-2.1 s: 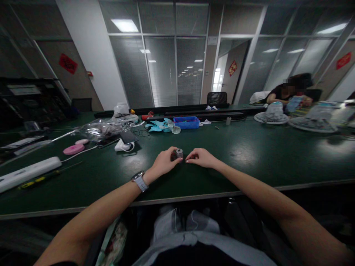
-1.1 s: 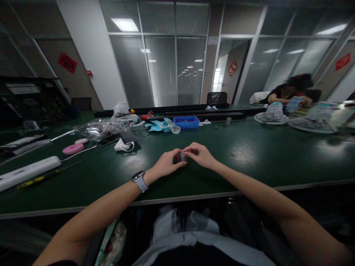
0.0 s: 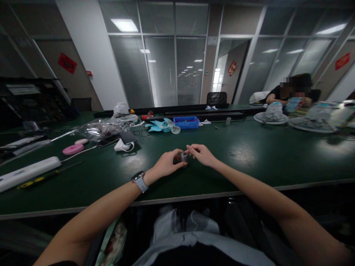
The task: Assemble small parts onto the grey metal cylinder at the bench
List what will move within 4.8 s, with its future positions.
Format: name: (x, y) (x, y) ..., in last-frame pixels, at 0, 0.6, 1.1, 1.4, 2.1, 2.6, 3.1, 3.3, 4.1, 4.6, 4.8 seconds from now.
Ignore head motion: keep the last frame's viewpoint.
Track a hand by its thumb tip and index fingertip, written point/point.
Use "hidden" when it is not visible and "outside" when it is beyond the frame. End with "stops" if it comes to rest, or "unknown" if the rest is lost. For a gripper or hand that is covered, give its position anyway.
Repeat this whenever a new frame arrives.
right hand: (187, 148)/(185, 154) (187, 148)/(185, 153) (185, 154)/(183, 153) (185, 153)/(183, 152) (188, 159)/(187, 158) (188, 152)/(187, 152) (186, 153)/(184, 152) (186, 153)/(184, 152) (188, 147)/(183, 151) stops

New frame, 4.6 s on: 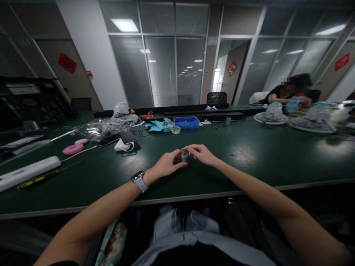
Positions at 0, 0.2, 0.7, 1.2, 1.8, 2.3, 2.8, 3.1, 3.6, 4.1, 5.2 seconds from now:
right hand: (187, 148)/(182, 151) (188, 147)/(184, 153) (185, 154)/(183, 154) (188, 152)/(186, 151) (188, 161)/(186, 158) (186, 152)/(184, 150) (185, 153)/(182, 151) (186, 150)/(182, 151) (188, 146)/(185, 151) (188, 146)/(184, 149) (188, 151)/(187, 150)

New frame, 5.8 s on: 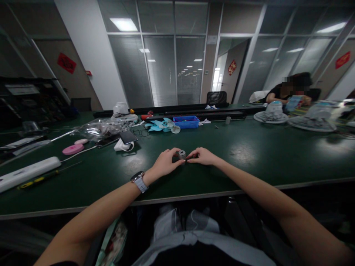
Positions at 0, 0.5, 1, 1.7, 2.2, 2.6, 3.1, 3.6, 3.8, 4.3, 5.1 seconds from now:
right hand: (188, 162)/(187, 159) (186, 151)/(184, 150) (185, 150)/(184, 153) (188, 145)/(184, 150) (188, 146)/(184, 150) (185, 152)/(184, 152) (188, 148)/(186, 148) (188, 162)/(186, 158) (188, 160)/(187, 159) (186, 152)/(183, 150) (185, 151)/(184, 151)

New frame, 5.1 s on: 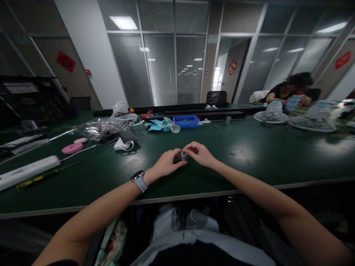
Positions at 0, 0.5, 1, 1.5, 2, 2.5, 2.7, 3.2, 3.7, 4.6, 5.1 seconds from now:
left hand: (186, 164)/(186, 154) (186, 164)/(186, 154) (186, 163)/(186, 154) (186, 159)/(185, 152) (184, 155)/(184, 153) (177, 156)/(177, 156) (177, 160)/(177, 155) (179, 153)/(177, 148) (182, 153)/(181, 148) (180, 150)/(180, 146) (183, 151)/(179, 147)
right hand: (185, 151)/(184, 151) (188, 145)/(185, 152) (188, 146)/(187, 153) (186, 149)/(183, 151) (185, 165)/(179, 152) (185, 162)/(182, 153) (184, 162)/(182, 153) (185, 163)/(182, 153) (184, 165)/(179, 153) stops

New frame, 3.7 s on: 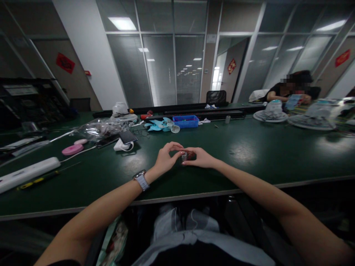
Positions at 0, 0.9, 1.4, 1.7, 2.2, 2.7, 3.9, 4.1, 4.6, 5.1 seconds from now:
left hand: (182, 152)/(181, 148) (180, 150)/(180, 146) (183, 151)/(179, 147) (176, 154)/(174, 148) (175, 160)/(174, 149) (180, 150)/(176, 143) (181, 151)/(182, 146) (182, 151)/(182, 146) (182, 151)/(180, 144) (184, 153)/(181, 145)

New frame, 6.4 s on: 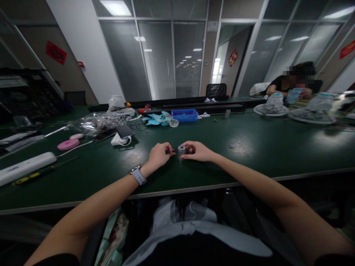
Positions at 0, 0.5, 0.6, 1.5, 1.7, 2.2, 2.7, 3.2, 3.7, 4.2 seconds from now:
left hand: (175, 153)/(171, 153) (180, 145)/(176, 149) (180, 146)/(177, 150) (178, 141)/(175, 138) (181, 144)/(177, 138) (183, 147)/(180, 138) (174, 141)/(171, 135) (173, 152)/(173, 139) (181, 145)/(179, 135) (179, 143)/(180, 136)

